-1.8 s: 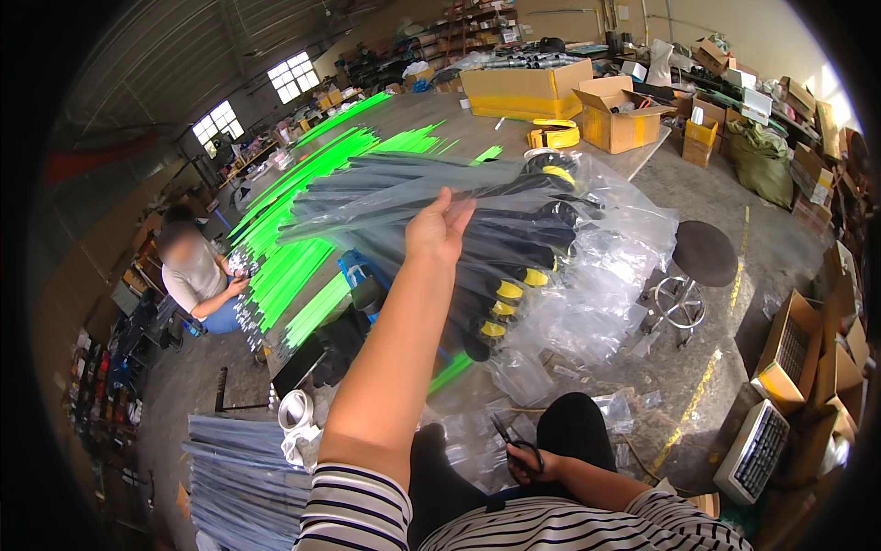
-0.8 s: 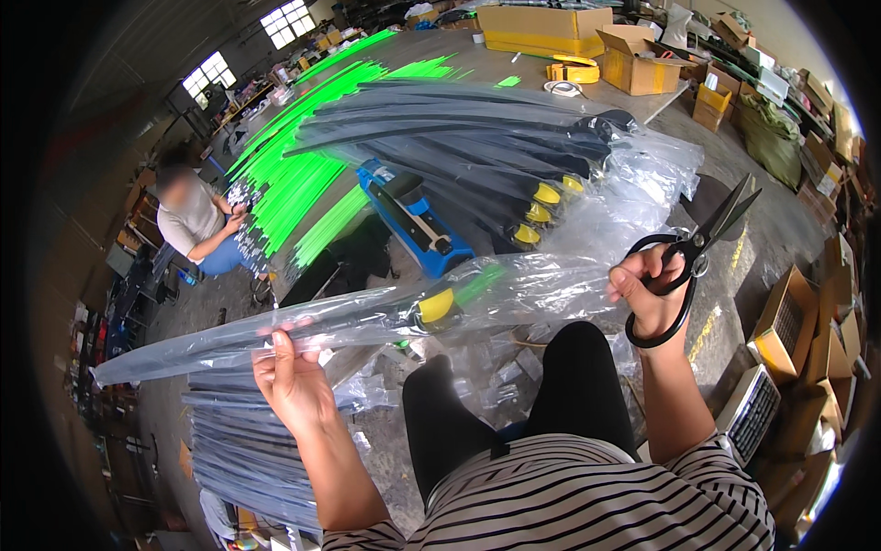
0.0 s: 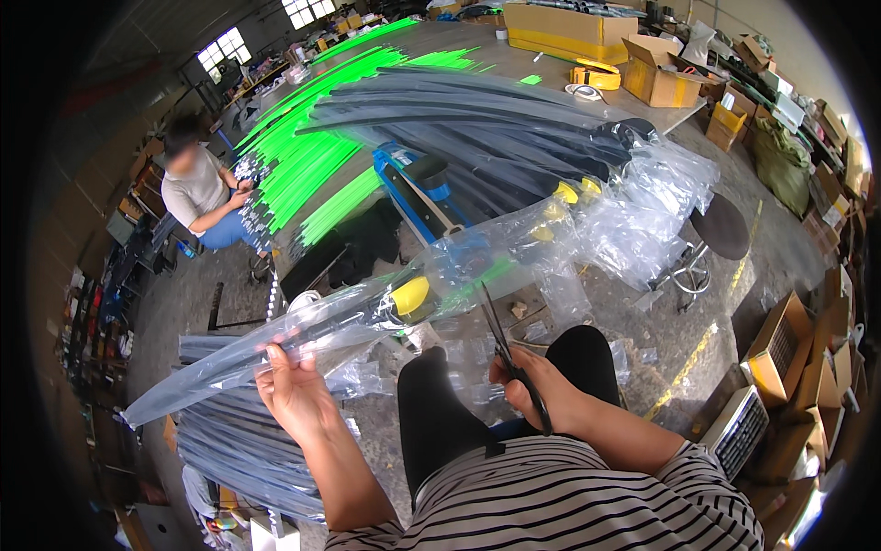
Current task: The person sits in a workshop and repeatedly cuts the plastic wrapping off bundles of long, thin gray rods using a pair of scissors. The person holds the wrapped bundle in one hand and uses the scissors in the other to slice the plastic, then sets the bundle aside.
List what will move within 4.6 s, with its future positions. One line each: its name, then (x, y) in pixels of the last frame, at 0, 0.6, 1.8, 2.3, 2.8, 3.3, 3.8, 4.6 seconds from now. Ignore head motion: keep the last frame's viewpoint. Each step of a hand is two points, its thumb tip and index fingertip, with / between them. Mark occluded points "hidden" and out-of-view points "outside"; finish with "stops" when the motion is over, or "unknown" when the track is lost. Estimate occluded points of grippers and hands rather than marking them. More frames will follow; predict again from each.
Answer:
black scissors: (509, 361) (512, 359) (518, 353) (524, 346) (518, 392) (533, 370) (521, 370) (541, 367)
plastic-wrapped gray rod with yellow tip: (337, 331) (338, 331) (337, 349) (333, 351) (251, 373) (273, 444) hidden hidden
left hand: (269, 350)/(267, 342) (277, 355)/(274, 345) (284, 362)/(279, 351) (289, 361)/(287, 353) (273, 362)/(275, 358) (294, 430)/(298, 436) (260, 412)/(262, 422) (523, 117)/(515, 129)
right hand: (497, 391)/(503, 377) (504, 387)/(515, 380) (494, 382)/(522, 372) (506, 382)/(527, 377) (530, 405)/(528, 407) (539, 355)/(545, 389) (528, 363)/(532, 396) (540, 358)/(539, 391)

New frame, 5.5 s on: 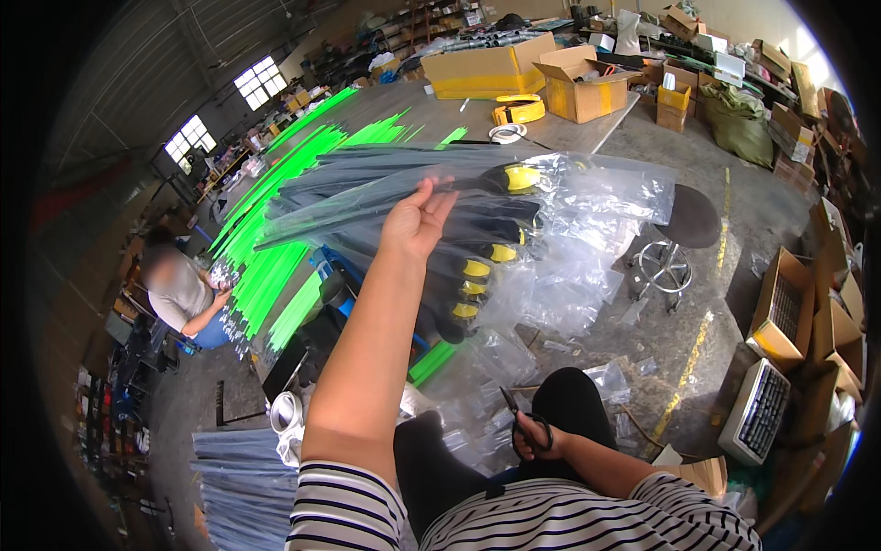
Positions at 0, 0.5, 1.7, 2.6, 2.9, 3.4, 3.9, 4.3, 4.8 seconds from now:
black scissors: (520, 417) (513, 426) (441, 433) (444, 425) (446, 422) (443, 429) (429, 431) (444, 428) (473, 468)
plastic-wrapped gray rod with yellow tip: (420, 194) (314, 311) hidden (305, 442) (306, 444) (306, 449) (300, 454) (302, 457) (253, 488)
left hand: (425, 179)/(428, 181) (255, 307)/(260, 292) unknown
right hand: (521, 411)/(527, 444) (515, 454)/(515, 452) (427, 461)/(447, 443) (429, 462)/(464, 445) (432, 456)/(466, 447) (426, 464)/(459, 451) (422, 475)/(443, 453) (427, 463)/(459, 445) (477, 470)/(495, 483)

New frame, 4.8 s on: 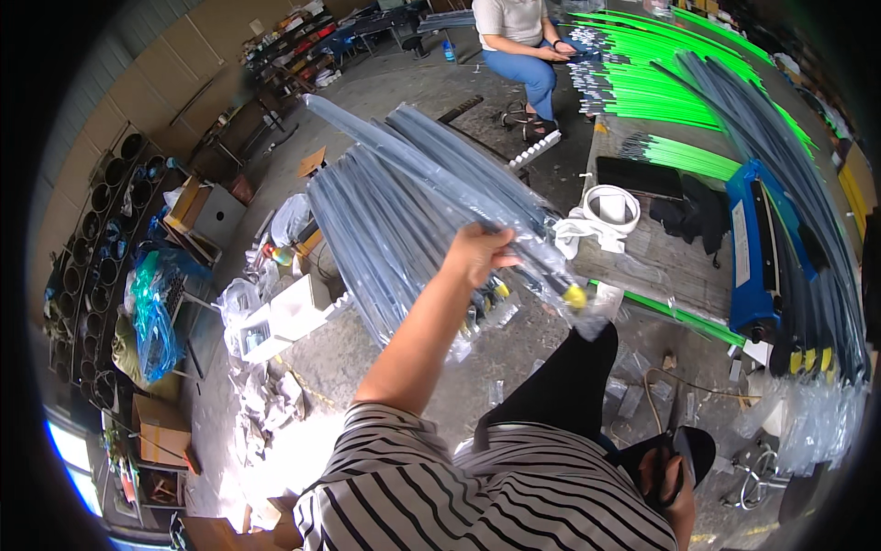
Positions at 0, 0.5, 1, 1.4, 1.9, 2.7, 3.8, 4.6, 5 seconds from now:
black scissors: (668, 444) (668, 424) (656, 411) (661, 417) (666, 431) (723, 448) (735, 413) stops
plastic-wrapped gray rod with yellow tip: (461, 207) (406, 261) hidden hidden hidden hidden hidden hidden hidden
plastic-wrapped gray rod with yellow tip: (754, 165) (754, 165) (754, 165) (754, 165) (823, 240) (683, 196) (587, 234) (583, 238) (580, 240)
left hand: (510, 231)/(509, 234) (437, 275)/(431, 283) (583, 120)/(577, 128) (856, 299)/(841, 295) (834, 238)/(833, 240) (730, 161)/(727, 148) (585, 204)/(587, 197) (589, 211)/(591, 205) (587, 215)/(588, 206)
right hand: (683, 456)/(650, 466) (685, 420)/(652, 444) (664, 404)/(640, 419) (661, 413)/(644, 430) (671, 421)/(649, 440) (704, 458)/(718, 433) (716, 424)/(712, 429) (717, 426)/(717, 434) (719, 430)/(719, 433)

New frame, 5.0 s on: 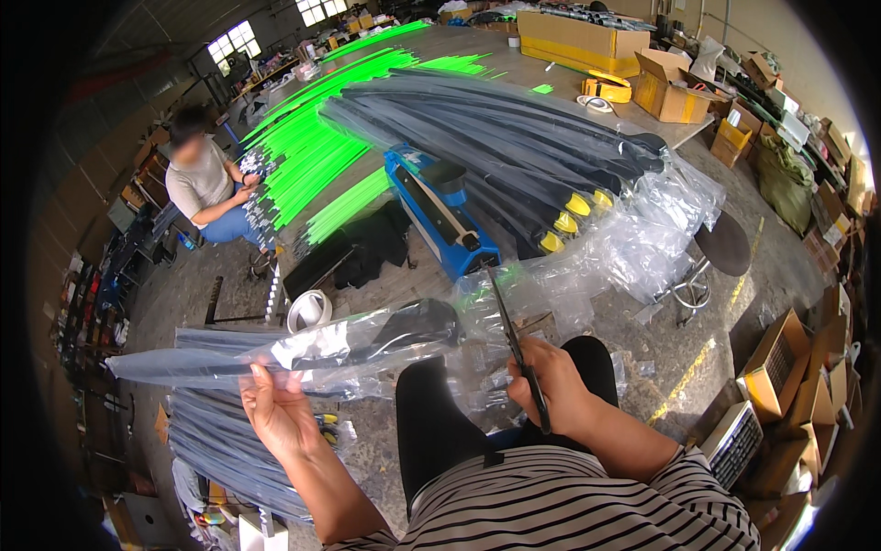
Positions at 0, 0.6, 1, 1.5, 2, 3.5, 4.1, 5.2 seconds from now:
black scissors: (518, 351) (526, 380) (513, 387) (501, 387) (518, 379) (531, 381) (516, 356) (503, 365)
plastic-wrapped gray rod with yellow tip: (319, 349) (264, 360) (260, 452) hidden hidden hidden hidden hidden
plastic-wrapped gray rod with yellow tip: hidden hidden hidden hidden hidden (528, 57) (316, 300) (322, 343)
left hand: (254, 367)/(254, 358) (247, 381)/(249, 379) (276, 449)/(280, 453) (239, 406)/(233, 413) (579, 139)/(568, 135) (504, 42)/(510, 43) (269, 321)/(268, 326) (286, 365)/(288, 363)
right hand: (499, 389)/(525, 375) (540, 397)/(536, 411) (519, 376)/(529, 405) (517, 372)/(519, 400) (513, 374)/(516, 395) (533, 382)/(530, 404) (513, 398)/(500, 372) (485, 403)/(513, 391)

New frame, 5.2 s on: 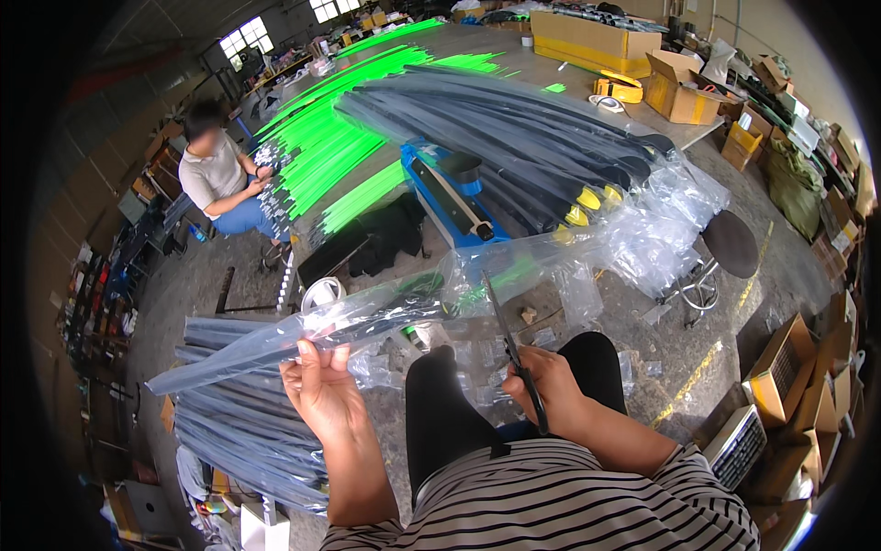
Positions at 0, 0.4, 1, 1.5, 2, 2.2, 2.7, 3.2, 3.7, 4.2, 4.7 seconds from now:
black scissors: (513, 353) (519, 347) (520, 347) (523, 378) (525, 392) (537, 384) (539, 373) (563, 374) (571, 374) (570, 394) (524, 352)
plastic-wrapped gray rod with yellow tip: (337, 326) (338, 335) (339, 340) (272, 364) (259, 457) (265, 472) hidden hidden hidden hidden hidden
plastic-wrapped gray rod with yellow tip: hidden hidden hidden hidden hidden hidden hidden (559, 118) (593, 97) (479, 127) (327, 299)
left hand: (300, 347)/(303, 346) (308, 350)/(306, 342) (312, 354)/(311, 347) (293, 365)/(290, 363) (286, 449)/(287, 451) (290, 462)/(289, 464) (255, 300)/(252, 291) (577, 118)/(570, 121) (587, 81)/(581, 82) (399, 93)/(402, 84) (266, 325)/(266, 322)
right hand: (495, 390)/(523, 380) (501, 389)/(527, 369) (500, 385)/(526, 372) (522, 408)/(524, 392) (533, 398)/(531, 400) (543, 390)/(543, 395) (542, 360)/(534, 385) (565, 365)/(555, 386) (572, 366)/(562, 387) (569, 420)/(562, 406) (520, 394)/(512, 366)

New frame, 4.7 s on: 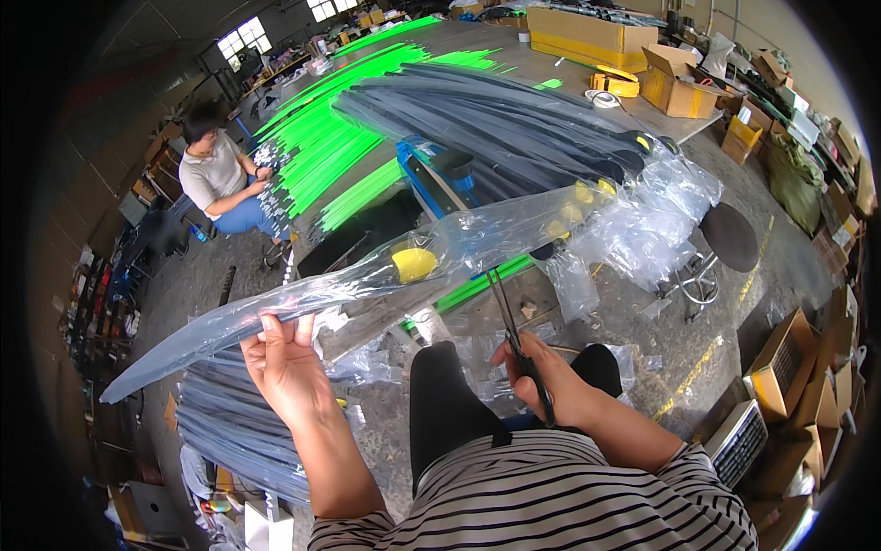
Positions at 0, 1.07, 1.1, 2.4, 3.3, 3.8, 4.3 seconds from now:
black scissors: (516, 344) (524, 339) (524, 339) (502, 356) (534, 369) (546, 366) (562, 369)
plastic-wrapped gray rod with yellow tip: (324, 295) (331, 315) (331, 314) (280, 350) (266, 434) hidden hidden
left hand: (265, 321)/(265, 318) (276, 340)/(275, 329) (276, 340)/(276, 329) (263, 357)/(263, 360) (285, 428)/(291, 433) (242, 244)/(243, 254) (571, 114)/(557, 117)
right hand: (512, 386)/(505, 358) (502, 374)/(529, 366) (501, 375)/(529, 366) (506, 396)/(512, 374) (547, 359)/(550, 392) (554, 356)/(541, 386) (568, 358)/(554, 385)

